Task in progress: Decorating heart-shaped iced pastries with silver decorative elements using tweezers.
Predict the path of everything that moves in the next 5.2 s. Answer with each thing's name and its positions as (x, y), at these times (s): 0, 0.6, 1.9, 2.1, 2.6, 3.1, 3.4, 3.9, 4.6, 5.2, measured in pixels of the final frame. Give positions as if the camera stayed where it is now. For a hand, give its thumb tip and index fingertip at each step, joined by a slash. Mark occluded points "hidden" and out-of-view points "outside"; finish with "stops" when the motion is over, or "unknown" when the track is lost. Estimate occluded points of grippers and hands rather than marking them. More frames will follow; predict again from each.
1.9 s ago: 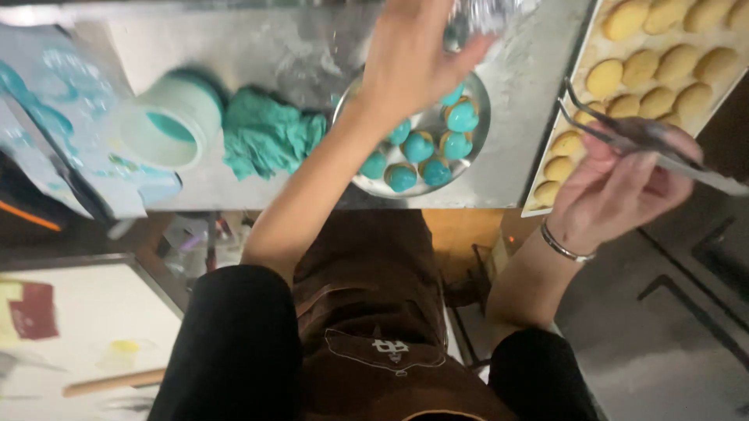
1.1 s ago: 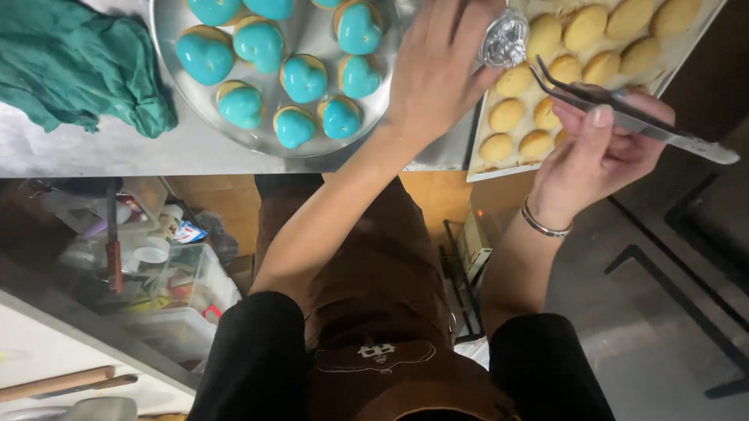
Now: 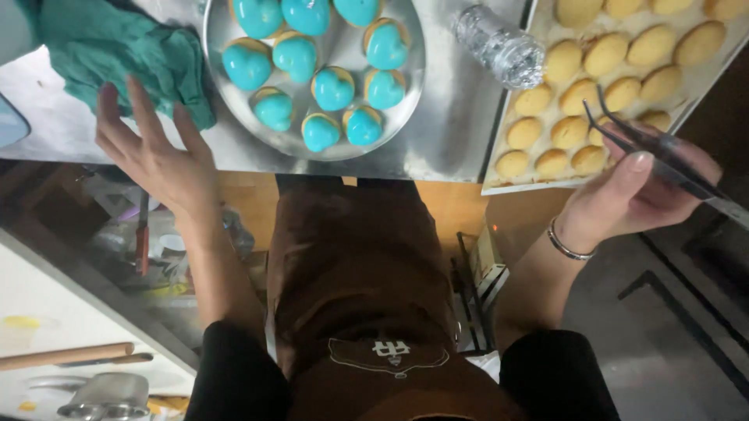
curved metal tweezers: (669, 167) (600, 177) (665, 148) (646, 151) (495, 115) (481, 86) (483, 88) (481, 88) (477, 98) (474, 104)
small bottle of silver leaf: (499, 46) (499, 46) (517, 70) (509, 68) (514, 46) stops
piece of silver leaf: hidden hidden (584, 119) (584, 134) (428, 97) (418, 62) (418, 58) (414, 56) hidden hidden
left hand: (174, 117)/(134, 83) (138, 151)/(111, 103) (509, 107)/(529, 58) (493, 107)/(505, 58) (321, 133)/(316, 123) (313, 150)/(309, 141) (305, 155)/(299, 149) (304, 159)/(302, 154) (322, 155)/(322, 146) (398, 118)/(392, 77)
right hand: (643, 153)/(676, 140) (564, 143)/(594, 136) (652, 143)/(656, 132) (641, 151)/(650, 137) (482, 115)/(486, 110) (465, 84)/(473, 80) (465, 87)/(476, 82) (461, 85)/(474, 78) (459, 96)/(475, 86) (454, 101)/(471, 91)

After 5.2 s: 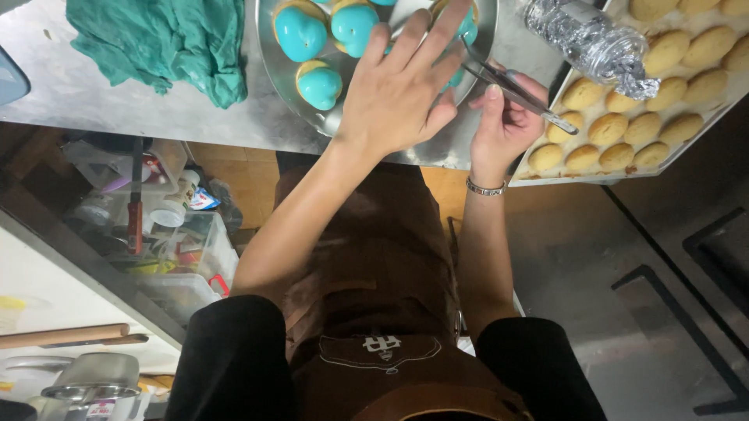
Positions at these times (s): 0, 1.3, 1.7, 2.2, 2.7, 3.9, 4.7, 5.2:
curved metal tweezers: (515, 92) (513, 91) (517, 90) (515, 90) (521, 97) (396, 95) (171, 70) (168, 105)
teal cloth: (158, 43) (158, 43) (158, 43) (158, 43) (158, 43) (158, 43) (124, 22) (146, 56)
left hand: (444, 99)/(444, 54) (441, 83)/(440, 48) (433, 81)/(434, 47) (445, 80)/(449, 38) (438, 81)/(451, 39) (185, 88)/(130, 58) (100, 33)/(100, 48) (138, 60)/(126, 53)
right hand: (494, 87)/(513, 78) (492, 88)/(511, 75) (500, 90)/(519, 76) (494, 88)/(512, 73) (502, 99)/(523, 84) (377, 106)/(387, 83) (144, 74)/(120, 54) (152, 95)/(131, 88)

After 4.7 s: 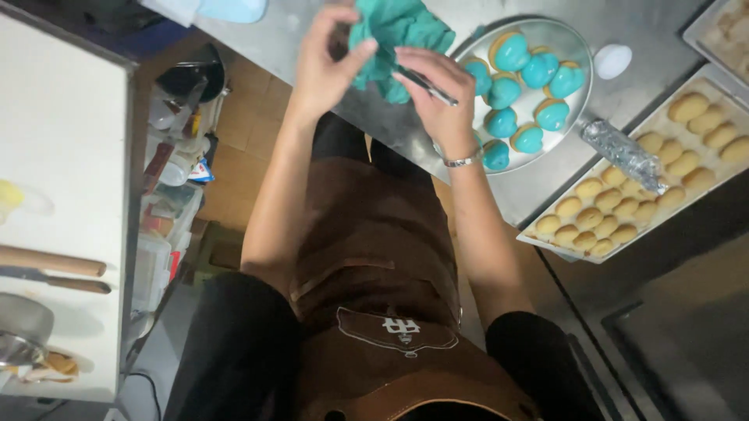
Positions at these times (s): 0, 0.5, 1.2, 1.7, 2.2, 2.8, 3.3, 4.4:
curved metal tweezers: (421, 82) (403, 100) (657, 301) (667, 279) (664, 261) (651, 262) (551, 225) (549, 215)
small bottle of silver leaf: (621, 153) (621, 153) (621, 153) (612, 189) (621, 188) (641, 193) (698, 197) (698, 197)
teal cloth: (396, 40) (379, 62) (400, 68) stops
piece of silver leaf: hidden hidden hidden hidden (619, 205) (611, 212) (519, 183) (515, 173)
left hand: (362, 35)/(346, 41) (373, 61)/(358, 52) (365, 139)/(360, 109) (634, 215)/(660, 200) (633, 210)/(646, 199) (627, 199)/(644, 190) (637, 152)/(635, 145) (573, 169)/(597, 163)
right hand: (395, 75)/(400, 59) (390, 89)/(392, 80) (647, 288)/(652, 287) (665, 269)/(664, 267) (663, 252)/(657, 248) (650, 255)/(652, 253) (542, 218)/(548, 218) (540, 204)/(545, 206)

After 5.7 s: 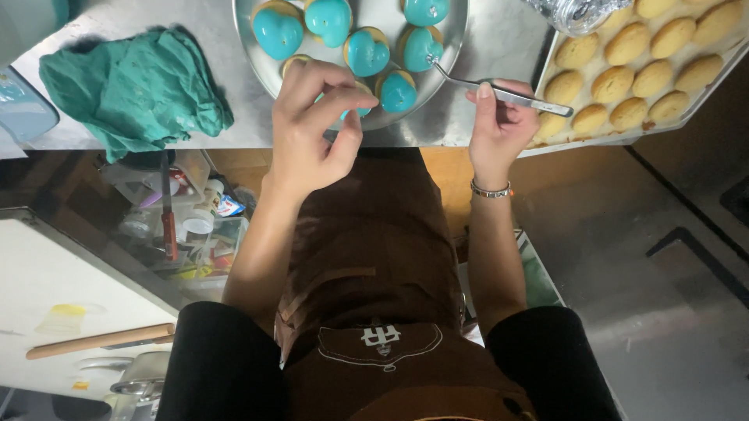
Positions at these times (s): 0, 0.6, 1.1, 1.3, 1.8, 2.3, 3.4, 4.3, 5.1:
curved metal tweezers: (501, 94) (471, 114) (471, 113) (471, 114) (475, 123) (468, 122) (670, 83) (674, 56) (677, 87)
small bottle of silver leaf: (578, 12) (578, 12) (578, 12) (578, 12) (578, 12) (578, 12) (582, 26) (592, 10) (583, 26)
piece of silver leaf: (431, 60) (409, 100) hidden hidden hidden (408, 97) hidden hidden hidden
piece of silver leaf: hidden hidden hidden hidden hidden hidden hidden outside (608, 18)
left hand: (352, 115)/(368, 101) (373, 147)/(382, 123) (387, 135)/(403, 99) (390, 134)/(403, 94) (383, 136)/(397, 102) (368, 143)/(382, 111) (519, 56)/(541, 28) (592, 18)/outside (585, 27)/(604, 7)
right hand: (484, 87)/(489, 85) (454, 110)/(456, 110) (454, 107)/(457, 107) (452, 109)/(455, 109) (456, 117)/(462, 115) (449, 119)/(456, 115) (641, 62)/(654, 60) (656, 39)/(662, 39) (665, 73)/(671, 69)

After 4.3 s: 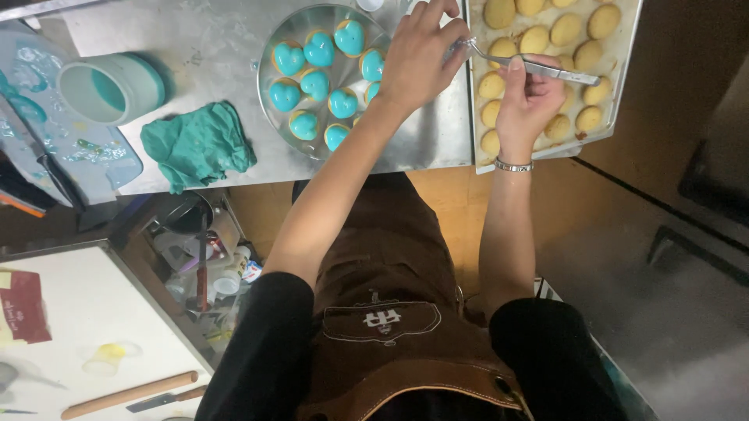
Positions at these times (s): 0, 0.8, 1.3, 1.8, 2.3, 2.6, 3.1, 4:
curved metal tweezers: (535, 67) (541, 84) (512, 83) (396, 73) (315, 71) (304, 75) (306, 77) (335, 75)
small bottle of silver leaf: (454, 44) (452, 51) (435, 49) (422, 40) stops
piece of silver leaf: (470, 43) (480, 51) (402, 53) (314, 56) (239, 68) (225, 69) (227, 72) (242, 91)
left hand: (464, 51)/(463, 39) (458, 56)/(462, 42) (429, 66)/(431, 56) (307, 67)/(321, 64) (237, 78)/(251, 68) (227, 78)/(241, 69) (228, 80)/(242, 71) (235, 98)/(250, 93)
right hand: (518, 59)/(524, 58) (528, 76)/(533, 74) (488, 79)/(500, 72) (382, 77)/(388, 66) (305, 76)/(307, 67) (290, 79)/(294, 70) (291, 80)/(297, 72) (323, 78)/(326, 73)

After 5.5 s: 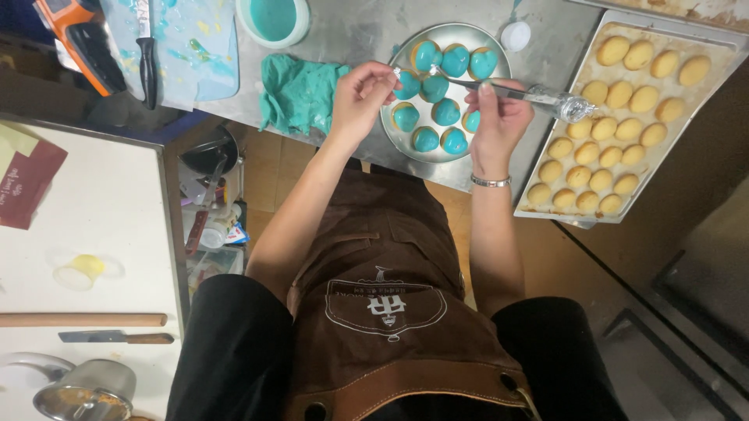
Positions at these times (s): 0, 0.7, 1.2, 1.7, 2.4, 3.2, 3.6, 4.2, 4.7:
curved metal tweezers: (494, 89) (479, 94) (474, 96) (500, 85) (482, 77) (480, 79) (483, 100) (467, 104) (482, 113)
piece of silver leaf: (397, 75) (412, 79) (409, 81) (392, 81) (391, 82) (392, 82) (396, 82) (403, 85) (390, 82)
left hand: (392, 77)/(397, 77) (407, 87)/(409, 83) (407, 86)/(408, 85) (390, 84)/(393, 84) (390, 87)/(393, 86) (391, 87)/(394, 86) (394, 87)/(400, 84) (400, 89)/(403, 85) (389, 87)/(392, 85)
right hand: (484, 85)/(485, 85) (466, 91)/(466, 92) (460, 94)/(462, 95) (488, 78)/(488, 78) (469, 74)/(472, 72) (465, 75)/(470, 73) (475, 100)/(477, 97) (452, 103)/(458, 100) (470, 107)/(472, 107)

